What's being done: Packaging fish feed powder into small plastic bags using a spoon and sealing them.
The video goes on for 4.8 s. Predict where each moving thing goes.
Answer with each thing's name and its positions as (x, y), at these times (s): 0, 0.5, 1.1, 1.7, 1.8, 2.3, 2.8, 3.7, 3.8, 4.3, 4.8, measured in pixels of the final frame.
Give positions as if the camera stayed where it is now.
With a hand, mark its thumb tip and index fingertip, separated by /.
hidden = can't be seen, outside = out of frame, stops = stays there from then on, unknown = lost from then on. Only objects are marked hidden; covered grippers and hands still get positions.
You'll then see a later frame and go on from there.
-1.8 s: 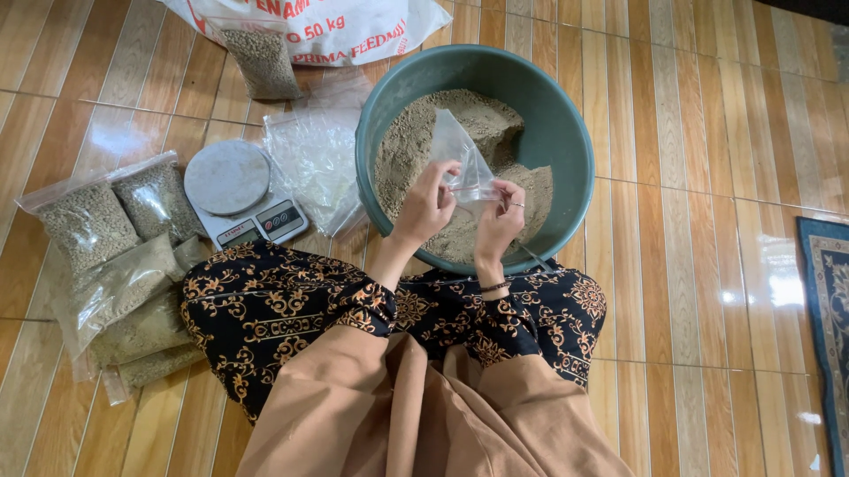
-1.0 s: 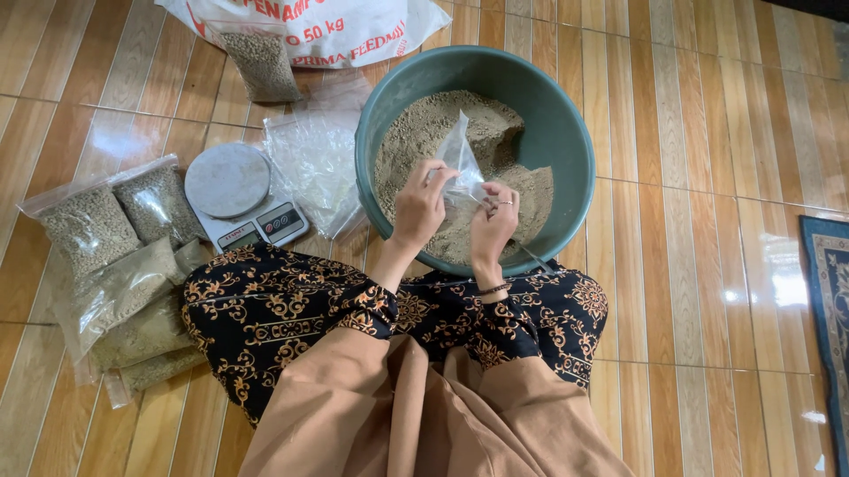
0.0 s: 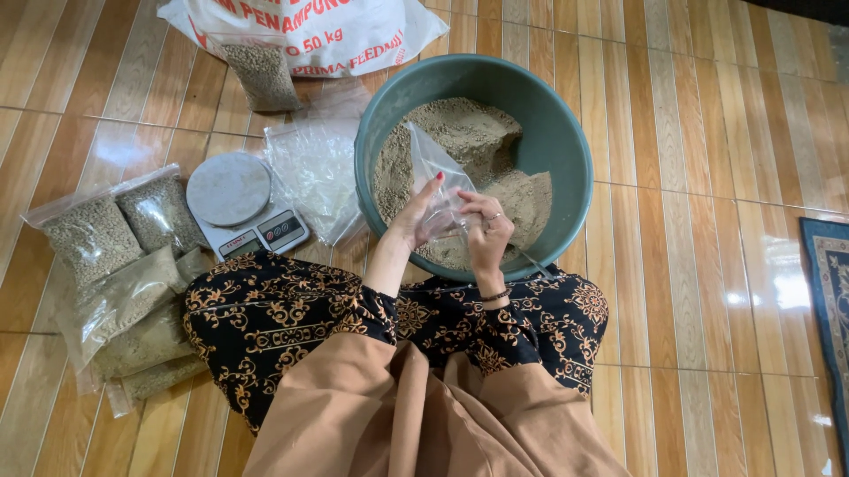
small clear plastic bag: (439, 182) (435, 180) (426, 176) (411, 172) stops
metal spoon: (532, 262) (532, 262) (532, 262) (532, 262) (512, 244) (518, 204) (527, 143) (504, 161) (492, 168) (464, 178) (470, 187)
left hand: (439, 173)/(444, 180) (443, 177)/(441, 176) (435, 179)/(430, 174) (423, 170)/(419, 166) (421, 170)/(417, 165) (418, 168)/(414, 163) (416, 164)/(410, 160) (414, 168)/(411, 162) (414, 167)/(410, 161) (415, 163)/(410, 160) (420, 165)/(403, 162)
right hand: (475, 204)/(458, 215) (468, 207)/(451, 210) (458, 205)/(466, 176) (509, 267)/(521, 249) (526, 262)/(529, 247) (540, 194)/(535, 196) (548, 135)/(544, 138) (517, 148)/(507, 162) (508, 150)/(499, 164) (474, 162)/(466, 177) (498, 160)/(484, 176)

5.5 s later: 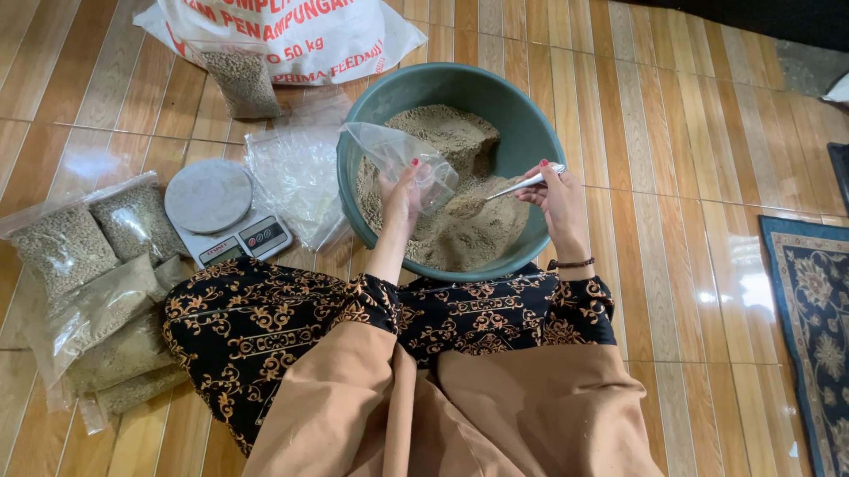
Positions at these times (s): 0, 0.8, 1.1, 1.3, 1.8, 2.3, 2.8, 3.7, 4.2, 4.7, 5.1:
small clear plastic bag: (403, 160) (413, 160) (409, 161) (409, 160) (411, 170) (409, 173) (406, 169) (418, 170) stops
metal spoon: (507, 191) (459, 175) (501, 152) (519, 144) (492, 172) (466, 186) (450, 200) (499, 174) (451, 166) (524, 146) (519, 169)
left hand: (417, 158)/(389, 162) (419, 158)/(419, 160) (405, 161)/(413, 164) (401, 158)/(410, 160) (393, 156)/(409, 165) (391, 152)/(407, 166) (387, 152)/(400, 162) (406, 161)/(413, 170) (401, 155)/(408, 163) (397, 157)/(406, 160) (398, 163)/(406, 168)
right hand: (548, 159)/(530, 176) (478, 167)/(465, 168) (558, 156)/(537, 152) (565, 138)/(547, 139) (513, 151)/(506, 156) (482, 166)/(473, 174) (475, 176)/(465, 186) (551, 140)/(536, 151) (468, 160)/(456, 156) (564, 136)/(552, 135) (540, 160)/(530, 158)

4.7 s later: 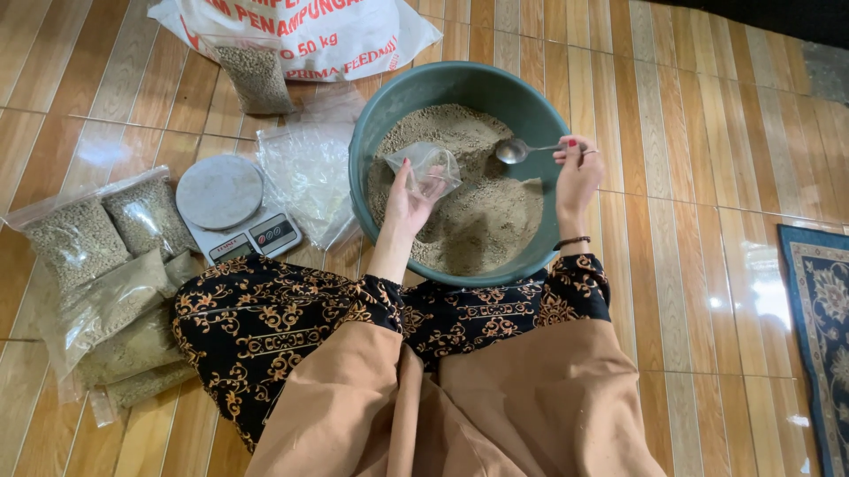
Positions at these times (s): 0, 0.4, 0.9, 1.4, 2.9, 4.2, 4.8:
metal spoon: (535, 150) (527, 173) (509, 185) (464, 201) (475, 160) (522, 168) (458, 203)
right hand: (575, 141)/(563, 140) (549, 164)/(539, 162) (533, 169)/(523, 173) (479, 181)/(470, 187) (525, 135)/(508, 144) (552, 164)/(542, 160) (482, 181)/(472, 185)

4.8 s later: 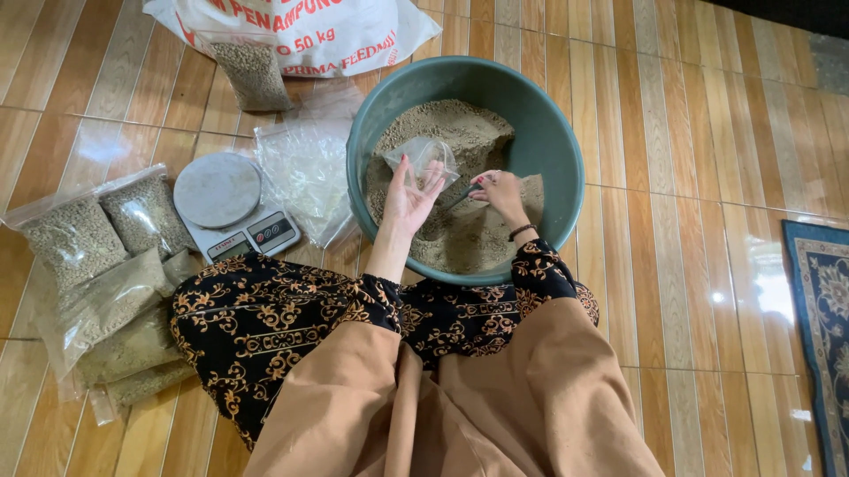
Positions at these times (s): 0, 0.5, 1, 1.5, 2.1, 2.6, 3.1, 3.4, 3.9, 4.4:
metal spoon: (459, 200) (456, 200) (489, 187) (514, 161) (436, 166) (423, 144) (439, 150) (429, 163) (437, 179) (535, 101)
left hand: (402, 155)/(412, 161) (401, 155)/(412, 160) (401, 155)/(411, 158) (405, 159)/(410, 164) (402, 157)/(418, 163) (381, 152)/(418, 166) (376, 154)/(418, 155) (367, 151)/(408, 150) (377, 164)/(392, 164) (367, 160)/(382, 165)
right hand: (483, 177)/(473, 182) (475, 179)/(463, 187) (527, 160)/(511, 170) (576, 127)/(556, 140) (446, 171)/(438, 161) (430, 137)/(428, 144) (456, 130)/(453, 141) (445, 156)/(437, 158) (447, 174)/(443, 173) (622, 98)/(601, 98)

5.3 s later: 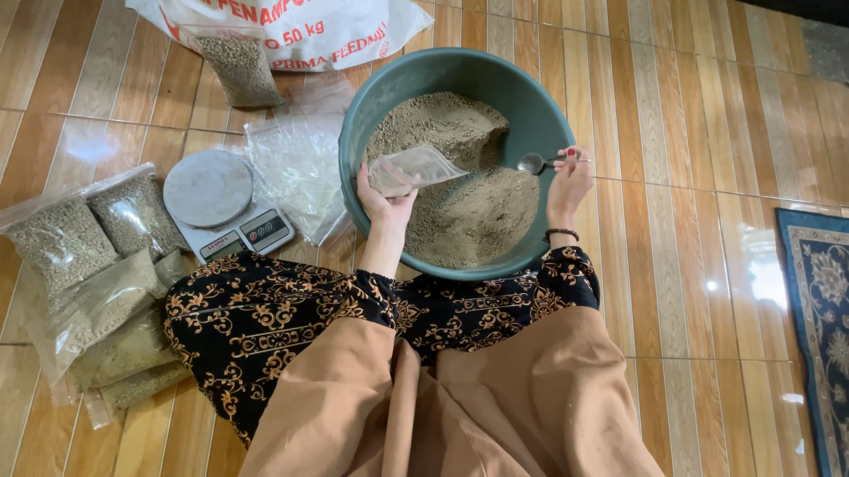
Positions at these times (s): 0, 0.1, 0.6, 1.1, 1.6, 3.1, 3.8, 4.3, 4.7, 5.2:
metal spoon: (545, 162) (541, 167) (514, 184) (480, 205) (445, 233) (500, 208) (527, 202) (543, 201) (542, 170) (538, 172)
right hand: (574, 151)/(562, 154) (571, 152)/(560, 155) (538, 166)/(529, 173) (496, 190)/(487, 198) (459, 222)/(451, 230) (519, 199)/(507, 206) (549, 188)/(537, 198) (562, 195)/(549, 200) (562, 171)/(545, 168) (560, 170)/(545, 171)

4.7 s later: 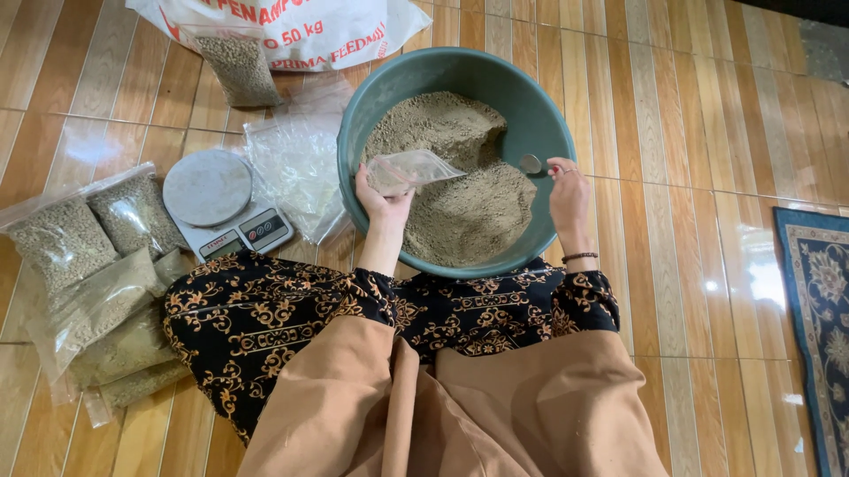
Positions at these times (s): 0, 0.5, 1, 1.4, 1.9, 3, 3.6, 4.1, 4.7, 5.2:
metal spoon: (541, 167) (537, 170) (539, 181) (532, 188) (525, 191) (506, 212) (534, 173) (560, 163) (500, 150) (473, 143)
left hand: (357, 160)/(375, 162) (359, 159)/(376, 161) (361, 155)/(378, 159) (363, 155)/(379, 160) (361, 156)/(379, 162) (355, 162)/(379, 168) (374, 146)/(390, 153) (381, 154)/(386, 163) (381, 154)/(387, 163) (371, 159)/(387, 162)
right hand: (561, 168)/(545, 165) (559, 167)/(545, 168) (558, 174)/(542, 175) (551, 178)/(535, 180) (546, 180)/(533, 185) (539, 187)/(524, 193) (594, 152)/(579, 154) (629, 142)/(613, 143) (558, 126)/(536, 128) (529, 144)/(506, 140)

